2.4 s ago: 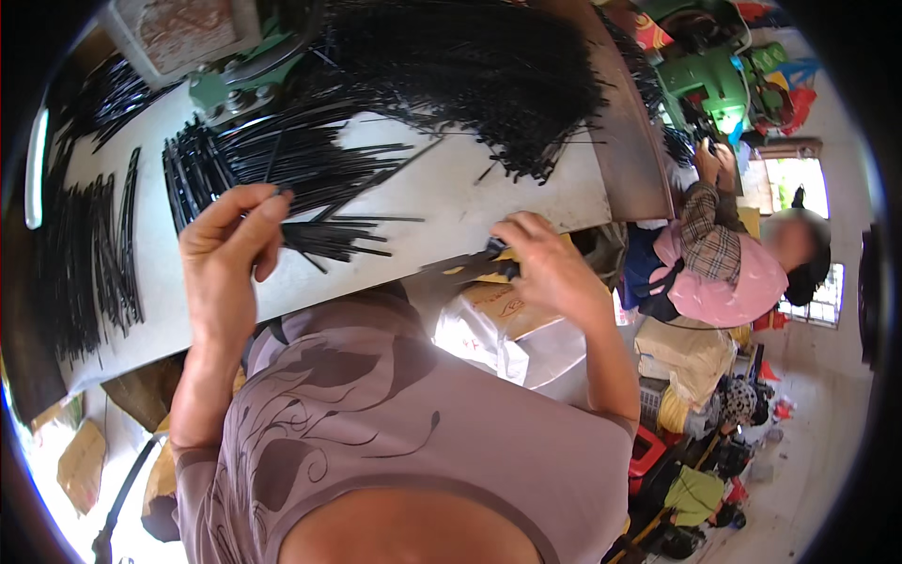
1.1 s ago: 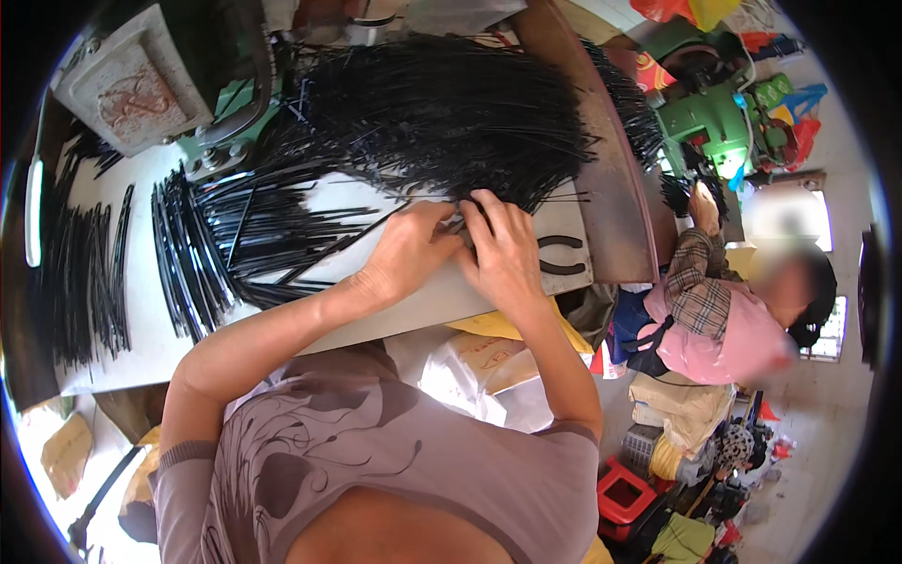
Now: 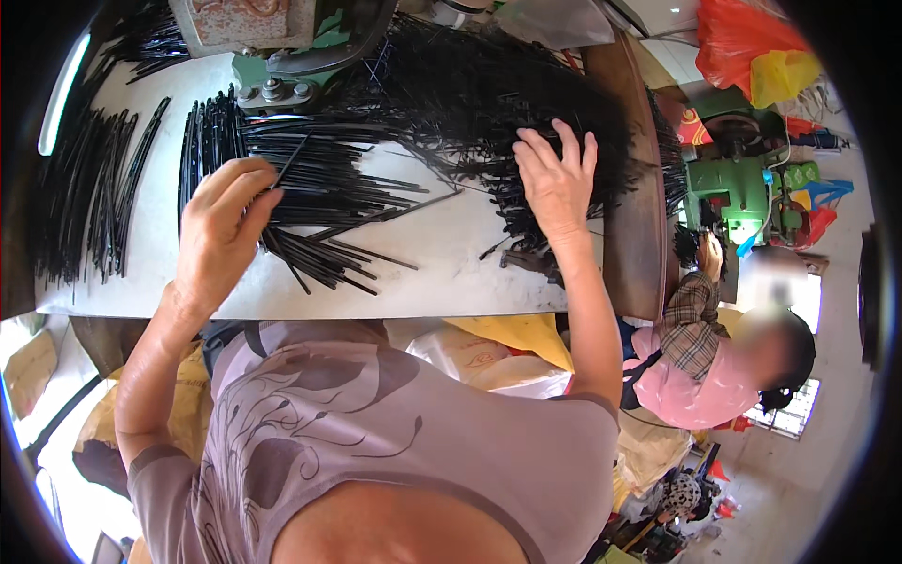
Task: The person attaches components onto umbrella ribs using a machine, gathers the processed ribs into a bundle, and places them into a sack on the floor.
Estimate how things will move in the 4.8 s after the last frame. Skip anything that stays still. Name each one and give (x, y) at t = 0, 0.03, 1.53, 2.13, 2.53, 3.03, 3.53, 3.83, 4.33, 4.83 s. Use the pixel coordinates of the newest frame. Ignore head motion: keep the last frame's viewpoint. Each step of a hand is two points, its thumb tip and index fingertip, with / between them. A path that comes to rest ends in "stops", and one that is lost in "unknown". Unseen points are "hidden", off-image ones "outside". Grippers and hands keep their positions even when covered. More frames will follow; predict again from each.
heap of thin black wire ribs: (521, 127) (523, 128) (517, 124) (517, 118) (520, 121) (526, 118) (527, 120) (504, 110) stops
left hand: (276, 193)/(274, 176) (267, 194)/(264, 178) (260, 194)/(260, 178) (235, 194)/(237, 179) (233, 198)/(232, 184) (215, 192)/(216, 179) (237, 192)/(241, 176) (288, 171)/(280, 156) (291, 171)/(287, 157) (256, 263)/(244, 189)
right hand: (516, 160)/(515, 148) (522, 161)/(522, 149) (482, 194)/(476, 180) (499, 180)/(496, 172) (440, 165)/(436, 154) (498, 166)/(493, 155) (443, 153)/(434, 140) (422, 151)/(423, 140) (403, 212)/(414, 202) (377, 274)/(398, 187)

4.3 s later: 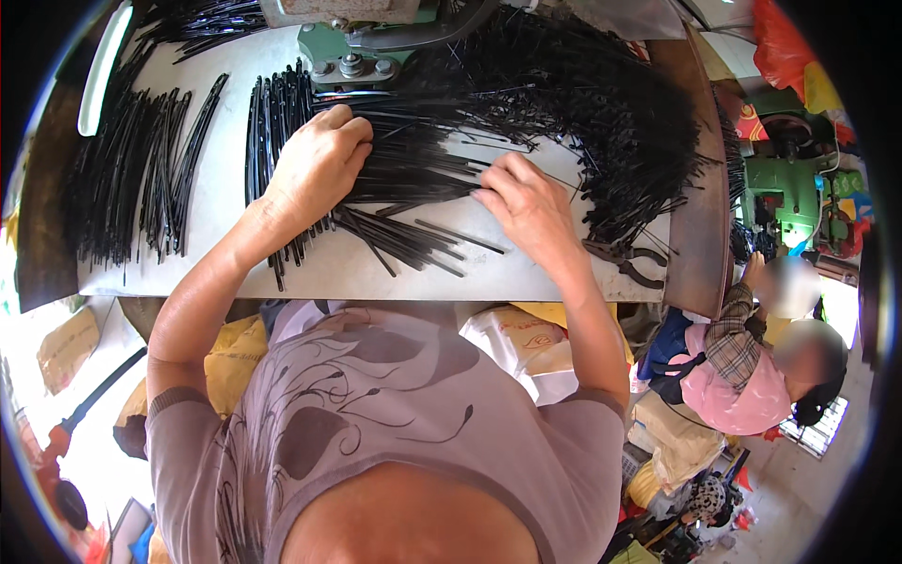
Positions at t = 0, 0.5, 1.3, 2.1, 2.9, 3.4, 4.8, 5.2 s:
small bunch of short black struts: (402, 238) (397, 240) (373, 179) (381, 199) stops
short black metal strut: hidden hidden hidden hidden hidden hidden (373, 138) (346, 121)
thin black wire rib: hidden hidden hidden hidden hidden hidden (434, 137) (494, 138)
left hand: (368, 151)/(363, 137) (332, 244)/(316, 169) (311, 238)/(324, 155) (339, 234)/(339, 156) (347, 237)/(343, 159) (350, 163)/(355, 132) (358, 140)/(359, 129) (391, 188)/(395, 173)
right hand: (483, 196)/(493, 187) (457, 257)/(480, 171) (392, 201)/(413, 144) (468, 163)/(477, 144) (443, 202)/(447, 191) (465, 119)/(458, 109) (432, 129)/(431, 125) (484, 129)/(483, 124)

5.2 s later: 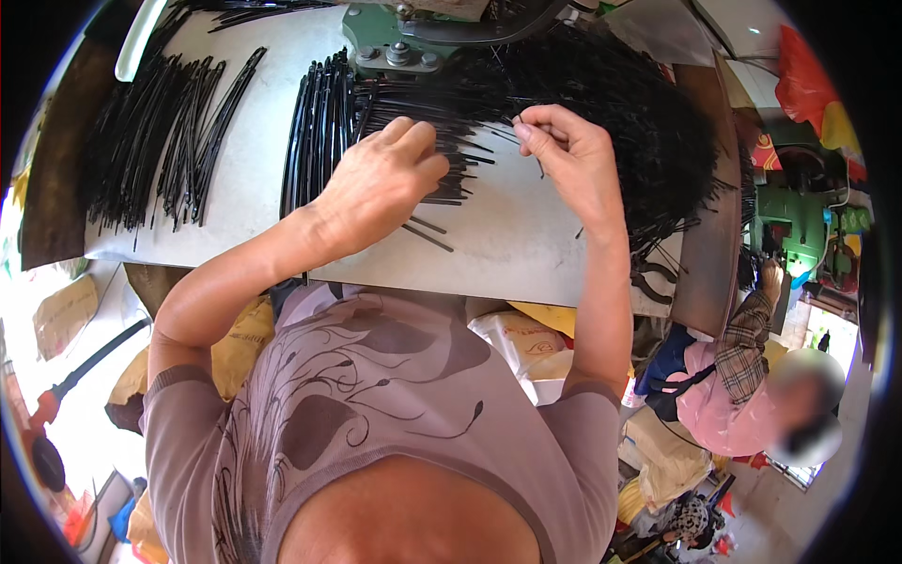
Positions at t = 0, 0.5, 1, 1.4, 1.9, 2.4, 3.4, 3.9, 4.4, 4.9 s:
short black metal strut: (387, 107) (358, 86) (371, 62) (375, 62) (382, 73) (402, 81) (458, 64) (451, 53) stops
thin black wire rib: (527, 141) (446, 96) (421, 67) (421, 64) (416, 71) (428, 69) (450, 67) hidden hidden hidden
long black umbrella rib: hidden hidden hidden hidden hidden (342, 134) (329, 96) (338, 90) (338, 93) (324, 78)
left hand: (422, 178)/(429, 164) (356, 98)/(356, 87) (360, 72)/(365, 58) (366, 71)/(371, 57) (382, 86)/(379, 74) (361, 121)/(346, 123) (346, 98)/(349, 78) (355, 89)/(359, 66) (356, 92)/(361, 70) (329, 83)/(331, 71)
right hand: (520, 132)/(518, 126) (443, 97)/(443, 100) (418, 68)/(415, 73) (418, 64)/(416, 73) (412, 66)/(408, 78) (444, 65)/(436, 74) (455, 61)/(444, 62) (459, 49)/(449, 45) (458, 49)/(447, 45) (467, 53)/(460, 51)

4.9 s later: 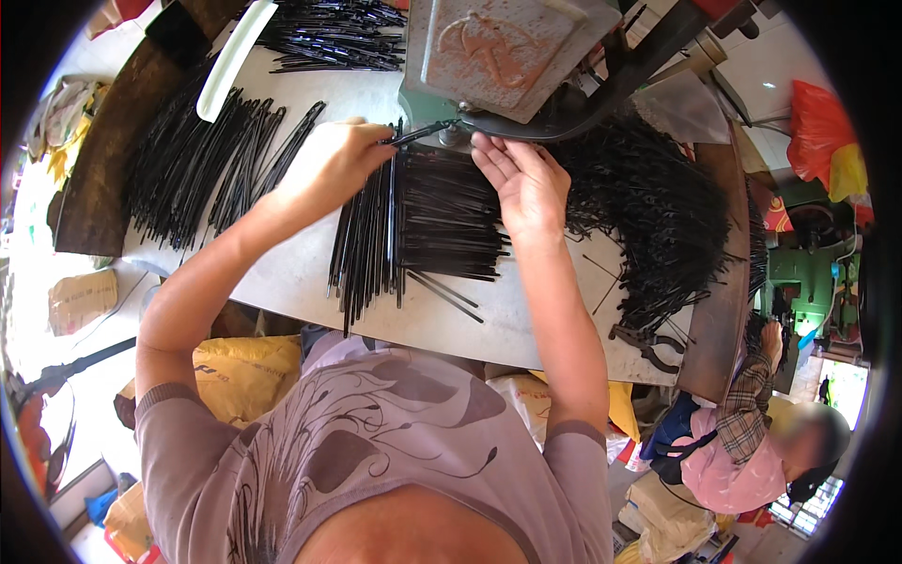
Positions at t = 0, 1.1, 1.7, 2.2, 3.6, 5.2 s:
dark metal pliers: (645, 344) (645, 344) (645, 344) (645, 344) (645, 344) (640, 322)
short black metal strut: (500, 134) (479, 184) (491, 182) (455, 127) hidden (373, 180)
thin black wire rib: hidden (456, 199) (475, 190) (448, 124) hidden (363, 194)
long black umbrella rib: (383, 144) (429, 211) (446, 198) (440, 123) (419, 125) (355, 202)
left hand: (388, 151)/(390, 138) (431, 209)/(427, 228) (440, 213)/(434, 213) (428, 128)/(435, 150) (408, 114)/(415, 123) (386, 140)/(392, 148)
right hand: (512, 137)/(506, 133) (496, 164)/(479, 172) (510, 172)/(497, 168) (527, 139)/(518, 132) (503, 137)/(489, 138) (649, 332)/(659, 305)

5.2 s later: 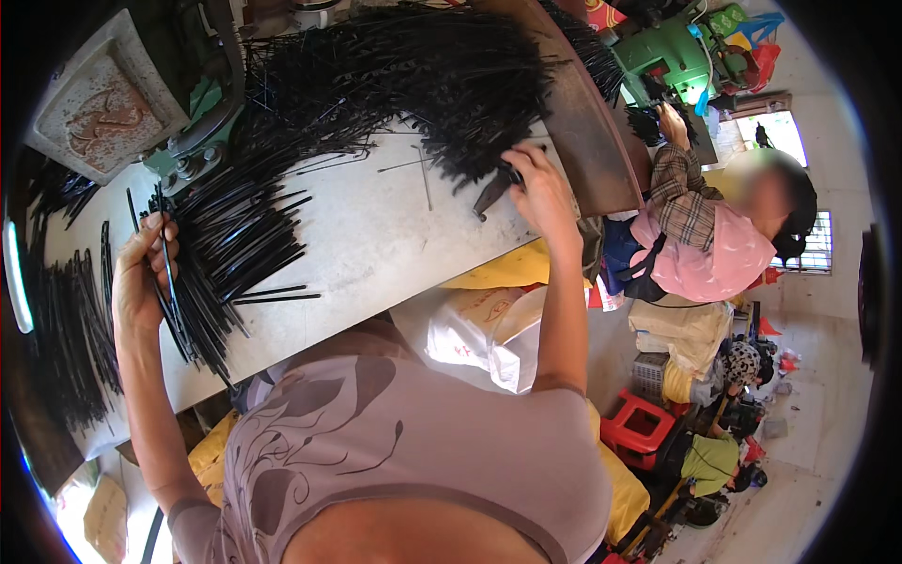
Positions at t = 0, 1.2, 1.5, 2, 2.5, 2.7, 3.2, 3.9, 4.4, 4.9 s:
dark metal pliers: (500, 183) (482, 154) stops
short black metal strut: (166, 254) (158, 209) (157, 198) (158, 189) (162, 185) (163, 186) (163, 194) (165, 182) (167, 180) (148, 187)
thin black wire rib: (168, 271) (253, 230) (278, 220) (280, 209) (278, 208) (278, 209) (278, 219) (246, 241) (239, 250) (162, 275)
long black umbrella rib: (166, 282) (170, 225) (193, 261) (192, 258) (194, 254) (195, 255) (190, 263) (204, 261) (205, 263) (167, 272)
left hand: (152, 215)/(163, 216) (177, 228)/(180, 209) (183, 211)/(184, 187) (181, 204)/(184, 174) (186, 200)/(189, 172) (185, 202)/(189, 173) (185, 202)/(186, 210) (187, 186)/(193, 199) (193, 182)/(186, 186) (167, 200)/(157, 200)
right hand: (518, 186)/(509, 155) (214, 197)/(219, 185) (206, 165)/(210, 172) (202, 151)/(206, 165) (200, 153)/(204, 165) (199, 154)/(204, 166) (209, 161)/(214, 174) (202, 161)/(205, 176) (199, 165)/(204, 182) (308, 122)/(306, 123)

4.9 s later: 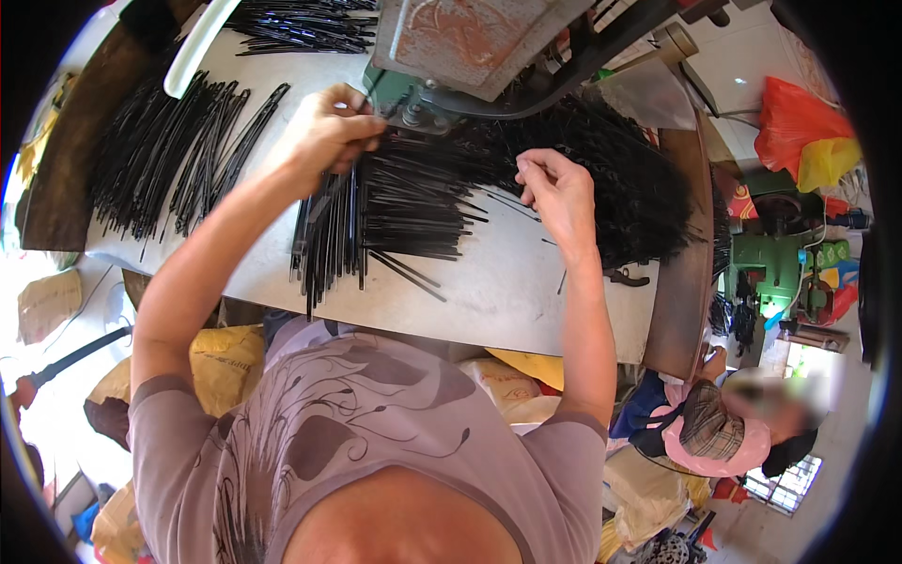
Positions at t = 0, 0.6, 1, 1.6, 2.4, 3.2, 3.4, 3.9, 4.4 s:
thin black wire rib: (324, 176) (263, 164) (263, 164) (263, 164) (263, 164) (263, 164) (263, 164) hidden hidden
long black umbrella rib: (324, 176) (248, 159) stops
short black metal strut: hidden (423, 160) (398, 138) (393, 114) (396, 115) (442, 186) (483, 189) (473, 191) (456, 199)
thin black wire rib: hidden (481, 162) (501, 149) (469, 121) (469, 120) (438, 131) (410, 171) (265, 196) (253, 209)
left hand: (375, 122)/(363, 113) (406, 184)/(410, 175) (387, 148)/(390, 137) (386, 122)/(389, 108) (391, 123)/(396, 112) (417, 127)/(411, 134) (429, 150)/(429, 154) (326, 150)/(309, 152) (306, 145)/(297, 150)
right hand: (525, 163)/(519, 160) (484, 182)/(478, 172) (493, 153)/(496, 152) (470, 117)/(469, 115) (468, 115)/(467, 113) (466, 133)/(462, 129) (496, 145)/(493, 144) (473, 165)/(470, 167) (449, 165)/(449, 174)

